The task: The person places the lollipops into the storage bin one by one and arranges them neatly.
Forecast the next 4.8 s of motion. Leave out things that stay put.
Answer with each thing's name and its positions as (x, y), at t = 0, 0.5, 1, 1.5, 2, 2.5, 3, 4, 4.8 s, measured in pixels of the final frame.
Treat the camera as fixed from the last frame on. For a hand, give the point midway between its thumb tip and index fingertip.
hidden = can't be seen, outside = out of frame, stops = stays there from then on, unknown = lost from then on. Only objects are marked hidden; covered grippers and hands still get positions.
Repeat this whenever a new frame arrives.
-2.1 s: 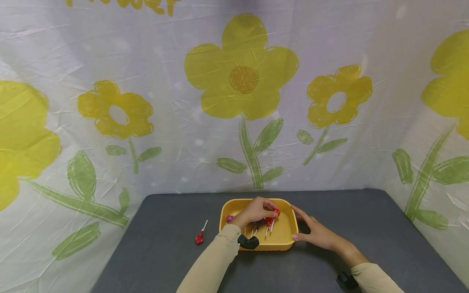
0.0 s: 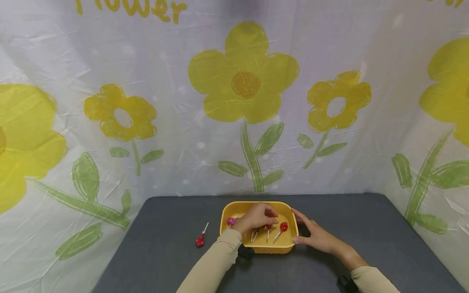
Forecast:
left hand: (273, 219) (259, 204) (218, 206) (205, 216) (204, 218) (208, 222) (207, 224) (204, 231) (197, 241)

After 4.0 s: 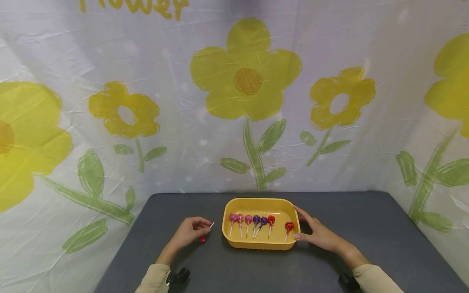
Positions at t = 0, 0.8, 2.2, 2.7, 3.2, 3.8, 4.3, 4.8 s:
red lollipop with white stick: (204, 236) (205, 239) (236, 211) (260, 206) (270, 207) (275, 210) (279, 216) (280, 222)
left hand: (207, 227) (200, 237) (234, 207) (258, 201) (269, 204) (273, 205) (277, 212) (278, 218)

